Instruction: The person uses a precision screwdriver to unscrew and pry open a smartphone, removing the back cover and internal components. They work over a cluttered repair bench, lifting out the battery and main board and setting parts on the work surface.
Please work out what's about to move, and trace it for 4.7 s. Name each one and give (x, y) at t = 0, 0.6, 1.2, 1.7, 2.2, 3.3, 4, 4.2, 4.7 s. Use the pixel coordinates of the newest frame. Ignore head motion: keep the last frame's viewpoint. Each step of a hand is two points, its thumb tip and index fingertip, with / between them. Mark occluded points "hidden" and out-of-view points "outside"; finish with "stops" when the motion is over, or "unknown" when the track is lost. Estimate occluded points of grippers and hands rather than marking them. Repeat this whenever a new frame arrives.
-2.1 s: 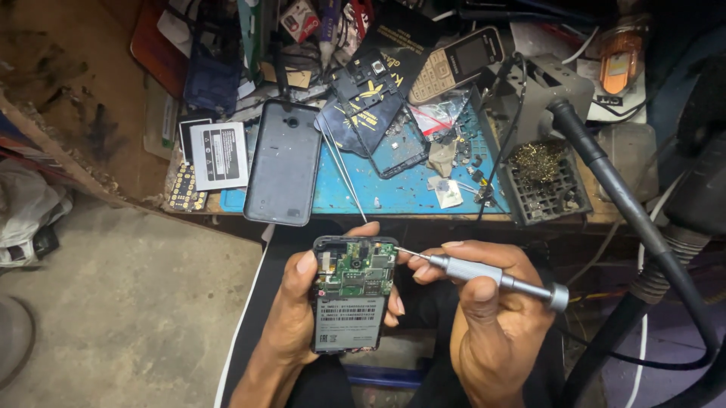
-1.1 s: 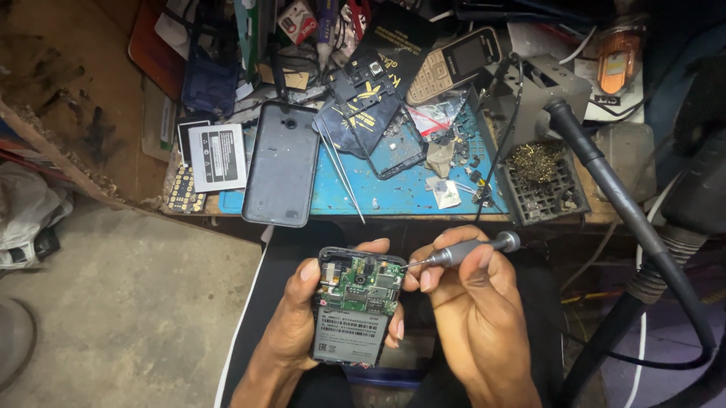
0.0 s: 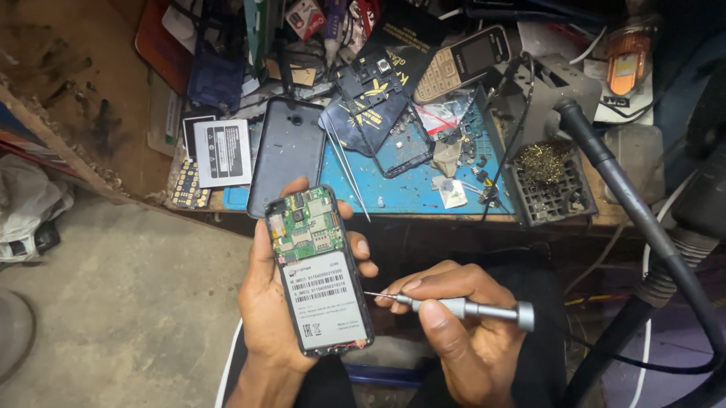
opened smartphone with exposed green circuit board: (319, 272) (324, 285) (324, 286) (317, 280) (322, 277) (338, 279) (352, 281) (353, 283) (362, 304)
silver precision screwdriver: (457, 307) (459, 315) (461, 323) (436, 288) (426, 287) (502, 342) (492, 311) (462, 317) (403, 290)
left hand: (260, 221)/(306, 182) (274, 225)/(322, 192) (275, 224)/(324, 191) (271, 218)/(316, 190) (269, 222)/(314, 189) (272, 227)/(328, 192) (294, 229)/(349, 195) (300, 233)/(353, 200) (338, 247)/(378, 225)
right hand: (428, 306)/(416, 293) (436, 311)/(417, 296) (432, 318)/(412, 310) (428, 288)/(405, 286) (425, 289)/(401, 282) (478, 346)/(455, 327) (474, 317)/(450, 278) (431, 312)/(425, 279) (354, 304)/(366, 263)

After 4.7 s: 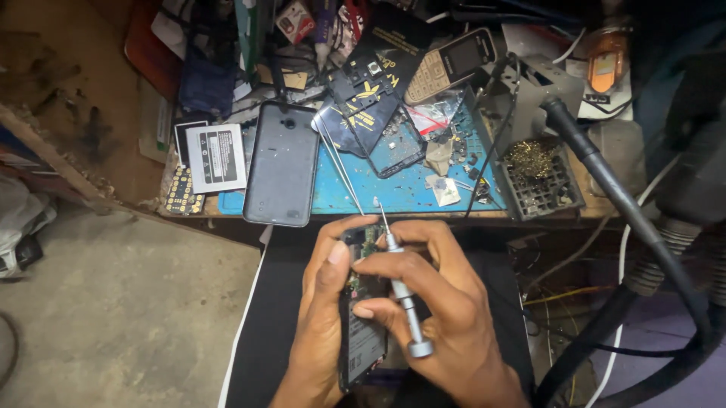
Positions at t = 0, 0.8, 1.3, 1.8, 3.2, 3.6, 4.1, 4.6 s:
opened smartphone with exposed green circuit board: (361, 304) (360, 312) (360, 314) (362, 313) (336, 306) (337, 306) (339, 306) (342, 301)
silver precision screwdriver: (402, 288) (405, 281) (416, 292) (412, 299) (408, 329) (409, 328) (408, 329) (392, 334)
left hand: (335, 247)/(373, 225) (343, 241)/(380, 233) (352, 245)/(380, 234) (352, 246)/(379, 238) (283, 238)/(343, 227) (283, 238)/(351, 237) (285, 239)/(347, 232) (287, 240)/(344, 233)
right hand: (353, 304)/(364, 262) (358, 293)/(371, 255) (365, 301)/(376, 263) (370, 304)/(383, 265) (362, 314)/(376, 299) (356, 319)/(371, 299) (355, 318)/(370, 298) (355, 315)/(354, 300)

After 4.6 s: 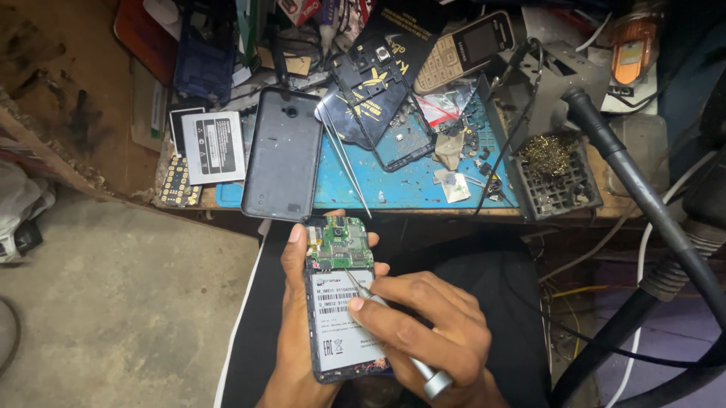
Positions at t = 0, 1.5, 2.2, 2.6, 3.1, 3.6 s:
opened smartphone with exposed green circuit board: (344, 297) (345, 271) (357, 279) (363, 283) (365, 287) (367, 290)
silver precision screwdriver: (396, 334) (392, 323) (499, 264) (489, 260) (482, 254) (474, 253)
left hand: (288, 234)/(347, 227) (340, 271)/(348, 211) (355, 279)/(355, 229) (362, 292)/(363, 250) (364, 296)/(367, 252) (360, 298)/(365, 262)
right hand: (358, 314)/(356, 298) (378, 322)/(356, 303) (474, 264)/(470, 240) (470, 259)/(456, 243) (473, 256)/(445, 248) (474, 256)/(443, 254)

